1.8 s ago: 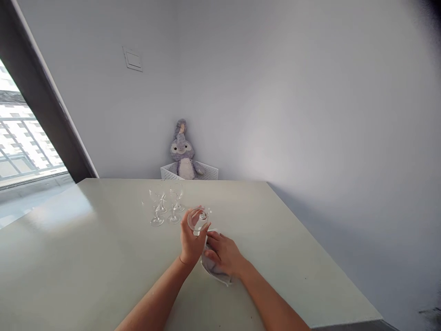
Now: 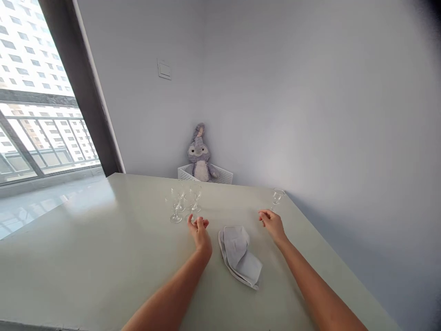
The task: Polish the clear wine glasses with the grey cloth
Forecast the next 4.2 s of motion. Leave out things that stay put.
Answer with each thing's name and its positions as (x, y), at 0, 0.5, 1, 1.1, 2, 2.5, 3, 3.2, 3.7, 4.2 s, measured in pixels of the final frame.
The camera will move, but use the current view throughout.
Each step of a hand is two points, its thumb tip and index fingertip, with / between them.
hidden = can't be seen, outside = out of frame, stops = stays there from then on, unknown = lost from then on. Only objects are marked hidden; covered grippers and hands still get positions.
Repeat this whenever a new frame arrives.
grey cloth: (238, 255) (239, 255) (252, 242) (247, 241) (231, 239) (235, 234) (236, 237) (230, 236) (243, 238) (238, 221)
clear wine glass: (194, 208) (193, 208) (224, 215) (229, 219) (231, 223) (233, 222) (233, 221) (232, 224) (234, 226) (232, 223)
left hand: (199, 218)/(193, 214) (184, 212)/(191, 211) (215, 216)/(214, 216) (219, 217)/(217, 217) (225, 221)/(228, 215) (229, 224)/(231, 215) (230, 225)/(230, 212) (225, 220)/(228, 215) (227, 231)/(226, 228) (226, 233)/(223, 239)
right hand: (261, 214)/(258, 214) (239, 234)/(248, 243) (260, 219)/(260, 223) (252, 222)/(250, 219) (235, 231)/(230, 228) (239, 228)/(233, 225) (237, 231)/(232, 224) (229, 239)/(227, 232) (247, 232)/(243, 227) (233, 235)/(228, 226)

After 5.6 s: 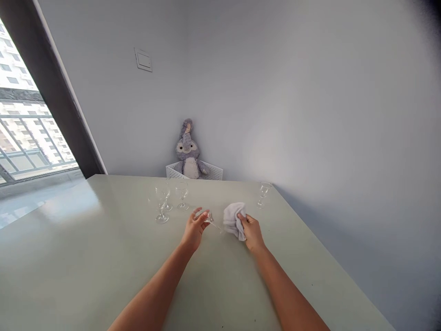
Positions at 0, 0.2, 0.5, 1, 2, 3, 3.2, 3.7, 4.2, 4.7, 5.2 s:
grey cloth: (234, 220) (224, 222) (222, 228) (223, 223) (219, 256) (220, 254) (219, 248) (217, 250) (244, 232) (221, 237) (215, 238)
clear wine glass: (209, 221) (200, 214) (203, 215) (206, 213) (227, 235) (253, 194) stops
clear wine glass: (182, 196) (182, 196) (182, 196) (182, 196) (182, 196) (182, 196) (182, 196) (184, 194) (207, 209) (214, 219) (216, 223)
left hand: (205, 212)/(202, 208) (203, 213)/(197, 206) (209, 218)/(201, 205) (210, 217)/(200, 203) (231, 246)/(223, 222) (229, 240)/(232, 230) (194, 211)/(190, 205) (176, 197)/(183, 195) (201, 209)/(199, 209) (213, 219)/(211, 216) (209, 215)/(214, 215)
right hand: (238, 215)/(234, 220) (233, 217)/(227, 219) (228, 219)/(227, 226) (232, 226)/(225, 215) (220, 231)/(219, 231) (251, 201)/(252, 199) (246, 207)/(245, 210) (229, 232)/(228, 239) (250, 212)/(259, 201) (217, 232)/(214, 226) (212, 240)/(214, 235)

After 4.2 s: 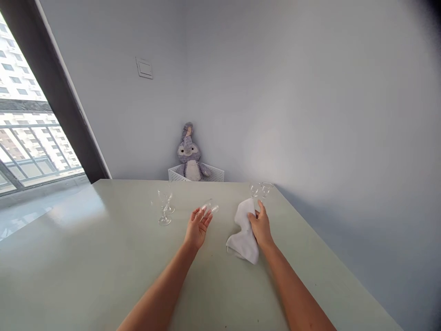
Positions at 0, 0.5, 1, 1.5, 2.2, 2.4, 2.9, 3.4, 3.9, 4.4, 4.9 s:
grey cloth: (245, 232) (222, 237) (216, 239) (216, 242) (221, 240) (214, 239) (229, 232) (224, 214) (220, 220) (219, 237) (197, 247)
clear wine glass: (208, 210) (214, 220) (216, 224) (216, 224) (216, 223) (215, 223) (225, 220) (218, 217) (223, 214) (214, 218) (178, 206)
left hand: (202, 210)/(200, 210) (213, 220)/(212, 216) (210, 216)/(215, 216) (209, 216)/(215, 215) (216, 221)/(216, 211) (208, 216)/(213, 213) (212, 225)/(216, 224) (214, 229)/(216, 234) (217, 227)/(218, 218) (217, 221)/(214, 213) (186, 206)/(172, 200)
right hand: (250, 212)/(259, 201) (218, 232)/(215, 226) (214, 240)/(215, 235) (216, 234)/(219, 236) (227, 221)/(223, 224) (214, 236)/(214, 233) (233, 225)/(229, 223) (222, 229)/(218, 224) (227, 219)/(220, 217) (219, 228)/(218, 229) (201, 263)/(200, 241)

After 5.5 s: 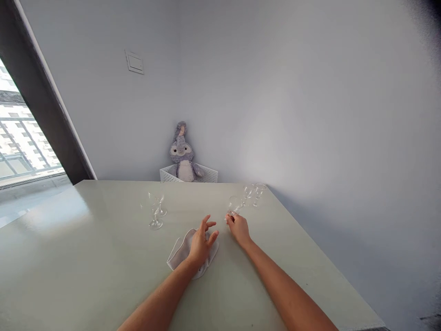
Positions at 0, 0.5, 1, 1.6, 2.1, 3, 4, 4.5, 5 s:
grey cloth: (191, 252) (191, 252) (191, 252) (195, 251) (200, 228) (205, 230) (205, 243) (209, 242) (203, 249)
clear wine glass: (233, 208) (236, 197) stops
left hand: (215, 231)/(210, 217) (214, 230)/(213, 220) (200, 222)/(201, 217) (181, 257)/(177, 256) (171, 224)/(170, 224) (174, 220)/(175, 217) (177, 223)/(177, 228) (179, 230)/(180, 232) (199, 237)/(202, 233)
right hand: (228, 216)/(226, 219) (235, 203)/(233, 206) (229, 210)/(227, 211) (212, 238)/(214, 239) (229, 217)/(232, 223) (235, 223)/(232, 218) (226, 232)/(224, 222) (233, 232)/(228, 225) (210, 248)/(206, 234)

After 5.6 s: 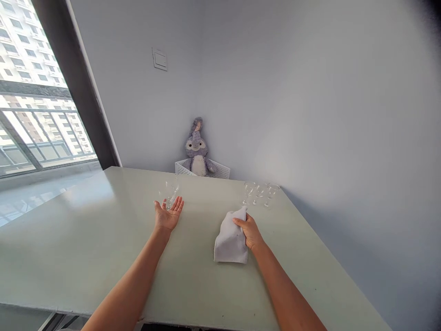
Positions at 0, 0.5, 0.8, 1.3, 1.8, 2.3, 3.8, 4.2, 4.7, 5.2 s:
grey cloth: (231, 238) (235, 229) (218, 227) (222, 236) (222, 232) (219, 233) (242, 205) (223, 213) (222, 227) (226, 229)
clear wine glass: (172, 199) (201, 203) (212, 210) (217, 212) (217, 214) (217, 215) (211, 207) (217, 218) (225, 211) (231, 209)
left hand: (156, 201)/(166, 199) (197, 202)/(195, 200) (214, 214)/(210, 206) (214, 216)/(216, 204) (218, 220)/(218, 206) (216, 216)/(216, 206) (203, 217)/(203, 219) (216, 229)/(220, 228) (218, 224)/(216, 209) (211, 216)/(207, 201)
right hand: (234, 219)/(236, 216) (240, 216)/(241, 210) (221, 224)/(215, 212) (229, 217)/(219, 217) (226, 220)/(219, 217) (222, 223)/(218, 218) (234, 217)/(233, 207) (229, 218)/(224, 215) (232, 215)/(219, 214) (227, 218)/(226, 221)

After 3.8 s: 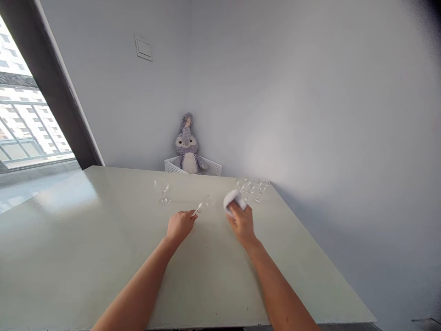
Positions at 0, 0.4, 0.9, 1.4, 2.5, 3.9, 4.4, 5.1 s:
grey cloth: (234, 202) (216, 211) (215, 226) (219, 227) (197, 245) (197, 245) (191, 239) (211, 223)
clear wine glass: (203, 206) (209, 216) (217, 209) (223, 207) (185, 204) (241, 198) stops
clear wine glass: (163, 192) (163, 192) (163, 192) (163, 192) (163, 192) (163, 192) (162, 191) (200, 207)
left hand: (195, 216)/(195, 218) (209, 227)/(213, 226) (210, 222)/(208, 207) (203, 215)/(199, 200) (194, 211)/(178, 197) (159, 199)/(158, 198) (149, 192)/(160, 189) (201, 209)/(197, 202)
right hand: (227, 214)/(225, 204) (221, 216)/(216, 213) (224, 212)/(212, 213) (220, 215)/(218, 219) (204, 232)/(204, 222) (214, 222)/(213, 224) (188, 256)/(184, 253) (221, 216)/(214, 213)

